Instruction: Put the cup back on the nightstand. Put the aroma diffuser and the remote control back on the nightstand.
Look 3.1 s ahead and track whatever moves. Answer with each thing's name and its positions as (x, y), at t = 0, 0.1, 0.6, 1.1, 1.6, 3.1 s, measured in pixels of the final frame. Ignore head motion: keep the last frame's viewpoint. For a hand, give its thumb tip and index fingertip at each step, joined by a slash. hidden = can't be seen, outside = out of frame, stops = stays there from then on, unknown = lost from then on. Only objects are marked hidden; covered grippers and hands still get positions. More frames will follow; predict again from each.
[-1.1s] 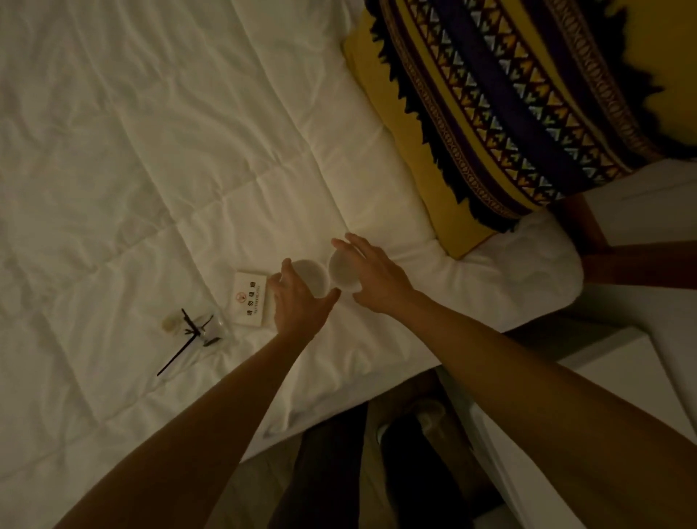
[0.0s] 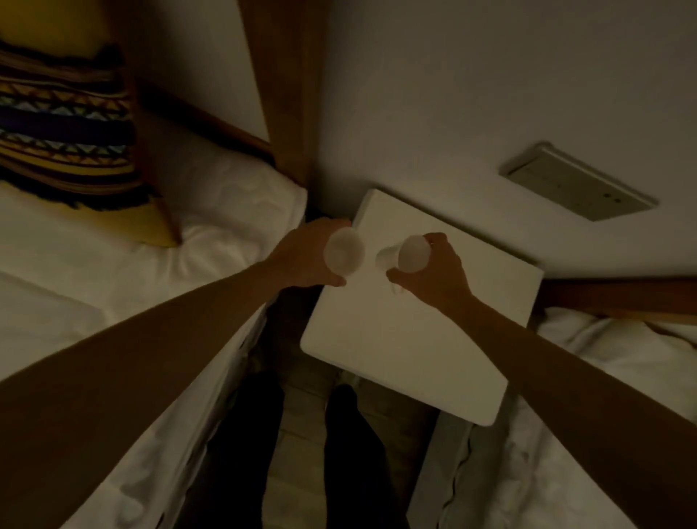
white cup: (344, 252) (367, 247) (395, 229) (402, 223) (402, 223) hidden
white cup: (407, 256) (426, 253) (432, 243) (432, 236) (435, 236) hidden
left hand: (347, 285)/(346, 223) (369, 278)/(370, 218) (391, 256)/(401, 202) (397, 252)/(406, 199) (398, 252)/(405, 190) outside
right hand: (387, 273)/(422, 241) (401, 267)/(441, 241) (405, 255)/(452, 230) (407, 250)/(448, 221) (409, 251)/(451, 221) outside

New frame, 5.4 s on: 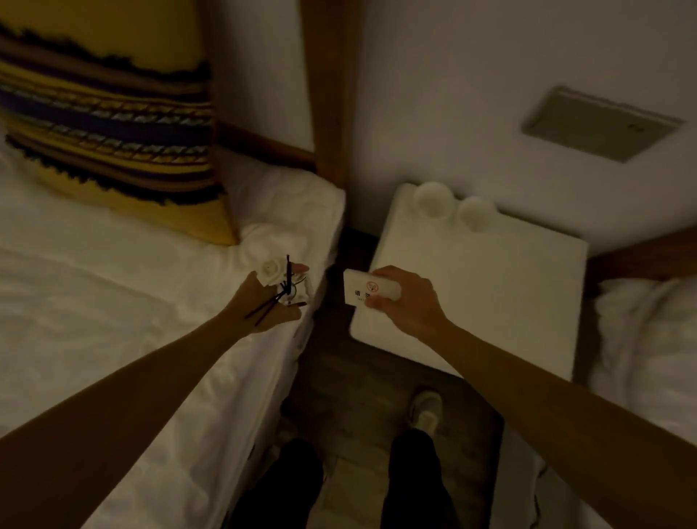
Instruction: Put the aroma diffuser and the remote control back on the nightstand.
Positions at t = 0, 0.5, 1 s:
small white sign with red logo: (369, 289) (541, 300) (597, 283)
right hand: (367, 300)/(371, 277) (537, 309)/(546, 293) (587, 285)/(595, 279)

